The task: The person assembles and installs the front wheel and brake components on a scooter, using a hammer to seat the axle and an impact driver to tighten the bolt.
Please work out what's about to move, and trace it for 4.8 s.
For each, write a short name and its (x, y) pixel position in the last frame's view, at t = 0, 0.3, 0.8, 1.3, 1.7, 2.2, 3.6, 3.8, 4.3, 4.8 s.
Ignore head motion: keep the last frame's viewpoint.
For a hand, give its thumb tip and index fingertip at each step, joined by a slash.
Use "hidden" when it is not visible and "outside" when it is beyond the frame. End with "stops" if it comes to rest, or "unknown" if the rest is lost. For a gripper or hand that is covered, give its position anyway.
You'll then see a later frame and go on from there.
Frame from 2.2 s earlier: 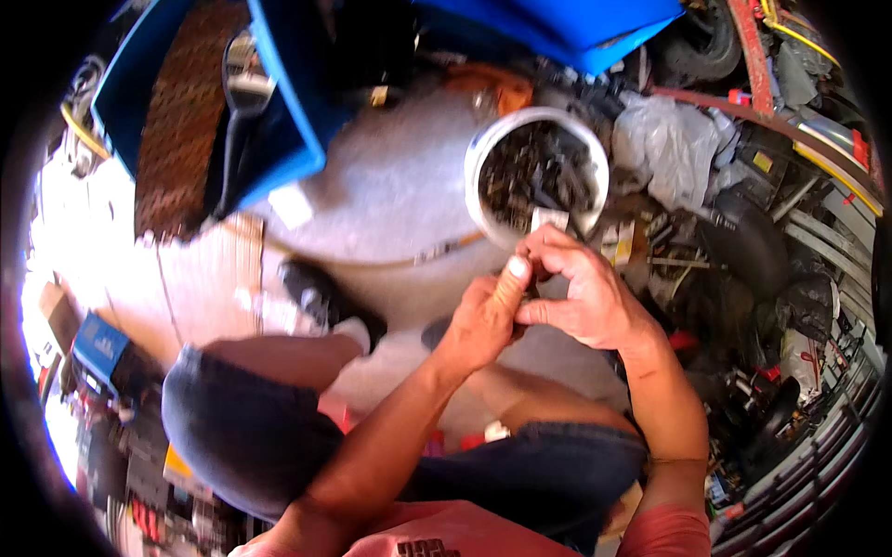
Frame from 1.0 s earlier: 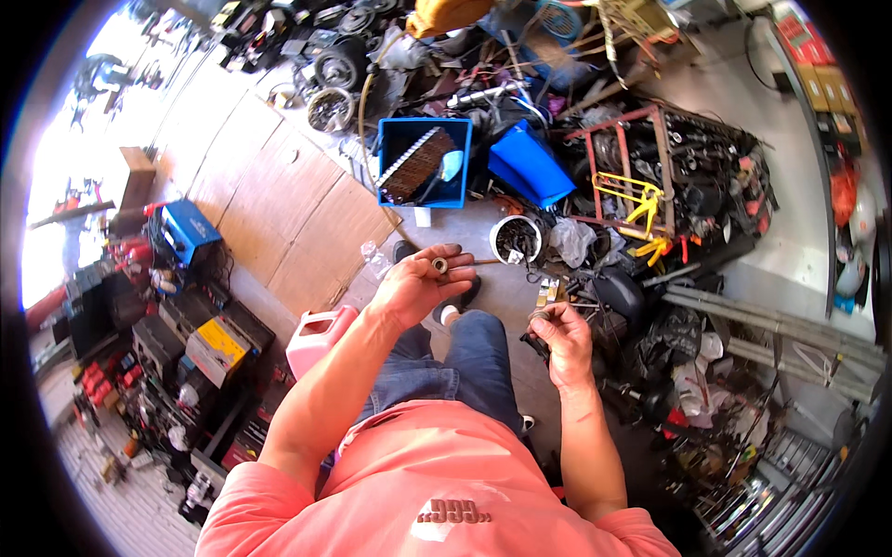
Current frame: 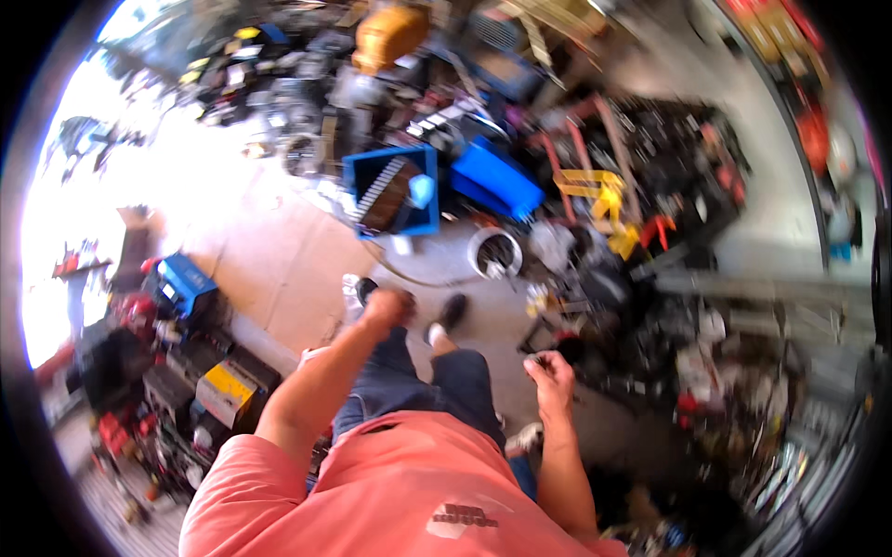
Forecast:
round metal axle spacer: hidden hidden (135, 222) (80, 200) (69, 178) (62, 170) hidden hidden hidden hidden
left hand: (401, 295)/(410, 301) (347, 295)/(360, 297) (134, 221)/(142, 225) (79, 201)/(81, 197) (67, 179)/(70, 176) (62, 170)/(63, 168) (110, 143)/(112, 143) stops
right hand: (528, 364)/(534, 361) (419, 307)/(424, 300) (134, 230)/(134, 226) (80, 198)/(81, 202) (144, 113)/(148, 111) (115, 114)/(119, 112) (117, 136)/(117, 137) stops

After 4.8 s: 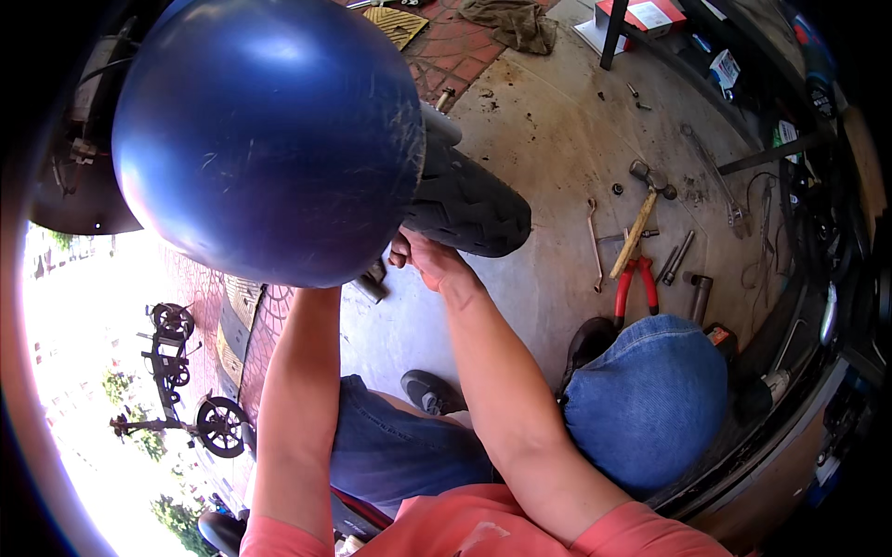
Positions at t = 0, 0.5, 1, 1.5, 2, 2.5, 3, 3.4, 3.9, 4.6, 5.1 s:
round metal axle spacer: hidden hidden (366, 206) (378, 264) (394, 255) (416, 256) (407, 260) (411, 252) (441, 243) (424, 243) (403, 250)
left hand: (344, 183)/(353, 177) (364, 196)/(380, 193) (354, 202)/(365, 200) (372, 253)/(384, 257) (390, 245)/(404, 251) (400, 250)/(407, 261) (394, 261)/(408, 262) (398, 254)/(409, 251) (433, 277)/(437, 278) (413, 233)/(423, 238) (392, 242)/(401, 247)
right hand: (394, 210)/(395, 237) (407, 198)/(396, 227) (433, 197)/(421, 218) (380, 257)/(381, 250) (440, 252)/(443, 252) (410, 259)/(409, 248) (412, 259)/(411, 254) (416, 251)/(415, 247) (441, 244)/(442, 239) (423, 246)/(422, 241) (404, 258)/(403, 256)

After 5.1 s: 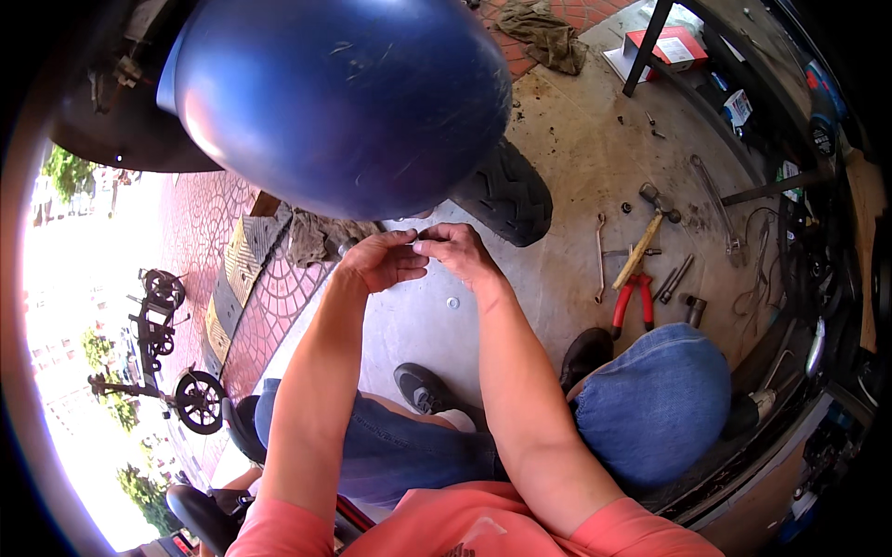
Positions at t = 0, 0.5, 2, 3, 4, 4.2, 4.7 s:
scooter front wheel with black tire: (502, 192) (502, 192) (502, 192) (502, 192) (462, 187) (455, 186) (472, 187)
left hand: (408, 231)/(415, 237) (381, 181)/(401, 180) (376, 185)/(392, 180) (412, 193)/(414, 176) (408, 192)/(416, 178) (406, 192)/(415, 182) (415, 193)/(420, 187)
right hand: (419, 246)/(417, 245) (429, 233)/(431, 225) (417, 209)/(417, 204) (440, 209)/(432, 211) (540, 160)/(523, 176) (518, 158)/(511, 178) (525, 157)/(515, 178)

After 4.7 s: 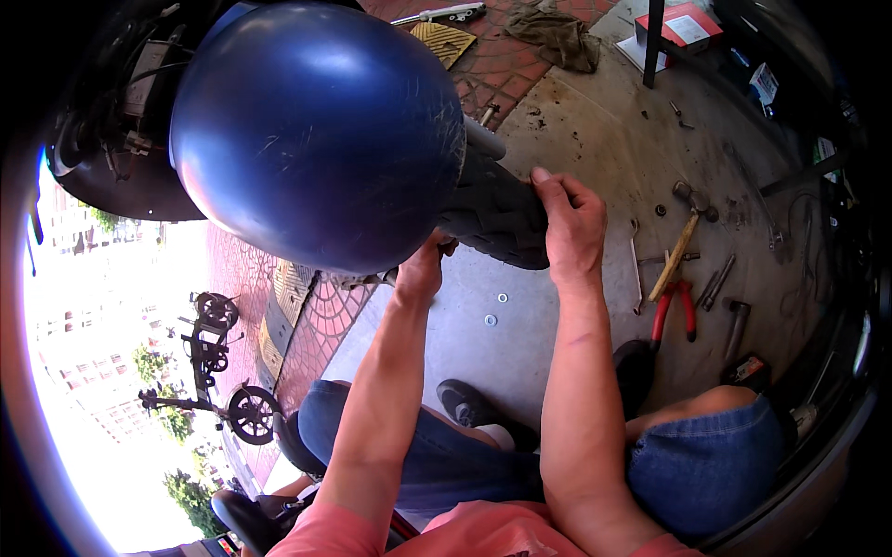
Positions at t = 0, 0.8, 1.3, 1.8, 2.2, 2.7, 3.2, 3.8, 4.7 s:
scooter front wheel with black tire: (491, 209) (491, 219) (490, 230) (399, 281) (423, 184) (533, 156) (469, 171) (421, 213) (487, 127)
left hand: (439, 218)/(444, 210) (446, 222)/(452, 220) (442, 220)/(445, 219) (421, 218)/(445, 212) (458, 211)/(486, 204) (497, 211)/(513, 210) (484, 205)/(490, 215) (457, 196)/(467, 197) (290, 167)/(313, 160)
right hand: (538, 173)/(532, 196) (538, 176)/(533, 200) (529, 163)/(528, 187) (468, 151)/(479, 117) (565, 91)/(567, 76) (656, 58)/(639, 60) (559, 50)/(570, 60) outside/(585, 31) (483, 28)/(472, 67)

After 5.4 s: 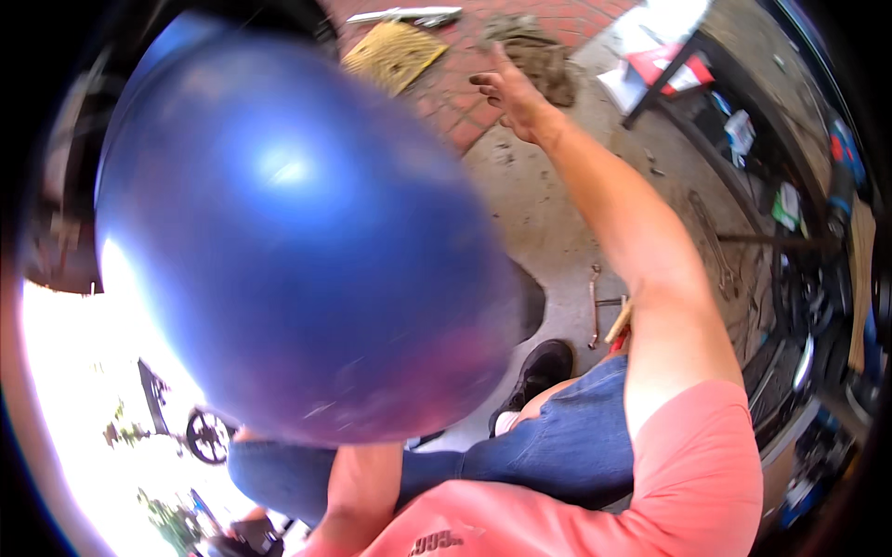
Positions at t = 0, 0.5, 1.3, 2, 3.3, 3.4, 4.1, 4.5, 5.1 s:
ball-peen hammer with wooden handle: (620, 320) (620, 320) (620, 320) (612, 193) (504, 181) (520, 180) (554, 306) stops
scooter front wheel with black tire: (527, 299) (527, 299) (527, 299) (527, 299) (527, 299) (527, 299) (527, 299) (394, 268) (452, 239)
left hand: (324, 248)/(350, 242) (400, 262)/(424, 267) (459, 314)/(466, 306) (393, 308)/(377, 296) (424, 304)/(394, 292) (415, 310)/(391, 300) (391, 275)/(399, 289) (429, 319)/(427, 317) (460, 351)/(457, 340)
right hand: (493, 55)/(478, 76) (583, 131)/(580, 139) (658, 273)/(673, 278) (609, 216)/(611, 211) (532, 185)/(529, 171) (530, 196)/(528, 185) (623, 212)/(622, 200) (528, 265)/(517, 238) (574, 245)/(569, 225)

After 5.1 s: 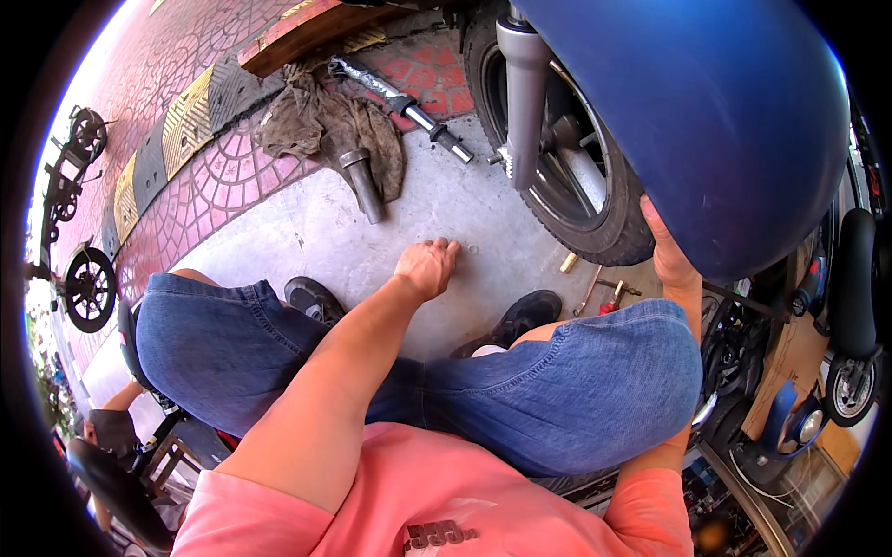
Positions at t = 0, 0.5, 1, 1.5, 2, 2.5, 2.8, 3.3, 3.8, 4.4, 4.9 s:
scooter front wheel with black tire: (560, 150) (560, 152) (552, 175) (545, 196) stops
small silver washer: (474, 249) (471, 250) hidden hidden hidden hidden hidden hidden (481, 266) stops
dark axle nut: (632, 249) (632, 249) (632, 249) (632, 249) (687, 305) (782, 449) (561, 347) (488, 176) stops
left hand: (447, 269)/(447, 256) (459, 253)/(462, 244) (471, 265)/(467, 258) (474, 244)/(457, 242) (517, 264)/(504, 268) (466, 320)/(456, 309) (453, 199)/(442, 195) (464, 135)/(442, 149) (480, 148)/(460, 158) (474, 143)/(455, 151) (470, 145)/(450, 152)
right hand: (647, 215)/(659, 198) (648, 213)/(658, 196) (664, 267)/(666, 260) (632, 264)/(642, 263) (636, 251)/(644, 247) (770, 456)/(780, 447) (564, 370)/(577, 360) (491, 176)/(482, 179) (488, 173)/(483, 174) stops

